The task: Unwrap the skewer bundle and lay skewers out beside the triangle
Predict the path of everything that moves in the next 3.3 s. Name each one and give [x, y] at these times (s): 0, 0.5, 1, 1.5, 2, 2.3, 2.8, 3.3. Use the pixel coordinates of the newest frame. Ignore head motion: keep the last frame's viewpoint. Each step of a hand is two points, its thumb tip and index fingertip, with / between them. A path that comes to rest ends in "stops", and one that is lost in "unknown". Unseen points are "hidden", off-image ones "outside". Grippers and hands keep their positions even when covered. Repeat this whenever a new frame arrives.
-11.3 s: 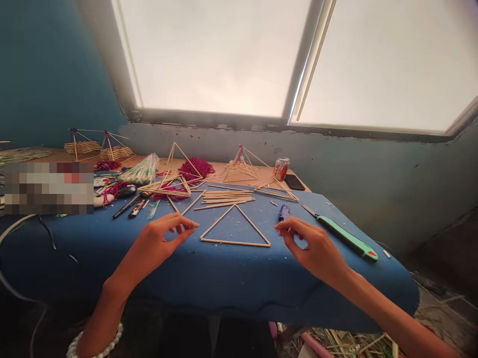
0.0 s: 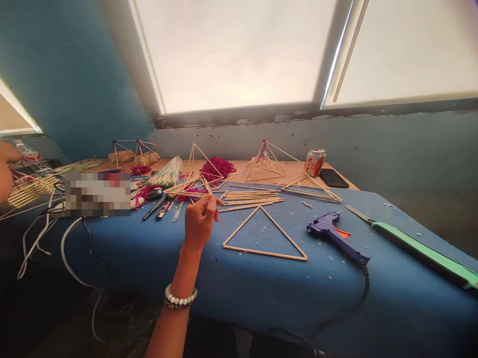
left hand: [215, 199]/[224, 208] [218, 199]/[225, 210] [228, 202]/[230, 210] [236, 207]/[233, 216] [236, 210]/[233, 217] [237, 213]/[237, 219] [233, 215]/[236, 216] [230, 243]/[233, 241]

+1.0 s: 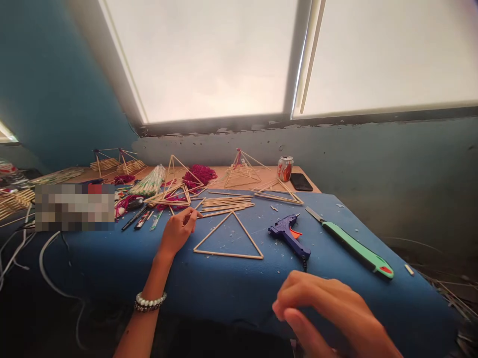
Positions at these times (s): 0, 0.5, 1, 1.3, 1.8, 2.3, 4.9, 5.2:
left hand: [198, 211]/[202, 218] [206, 215]/[206, 223] [207, 217]/[207, 223] [208, 220]/[209, 225] [204, 223]/[207, 223] [200, 247]/[202, 246] unknown

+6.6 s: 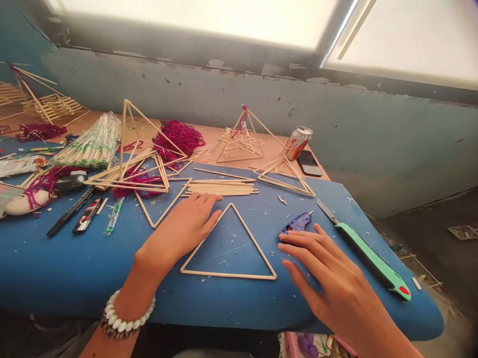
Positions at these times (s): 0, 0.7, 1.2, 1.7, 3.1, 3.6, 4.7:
right hand: [288, 262]/[280, 250] [318, 213]/[308, 208] [305, 166]/[307, 164] [320, 164]/[320, 162] [324, 176]/[318, 168] [322, 173]/[317, 166] [312, 165]/[313, 166]

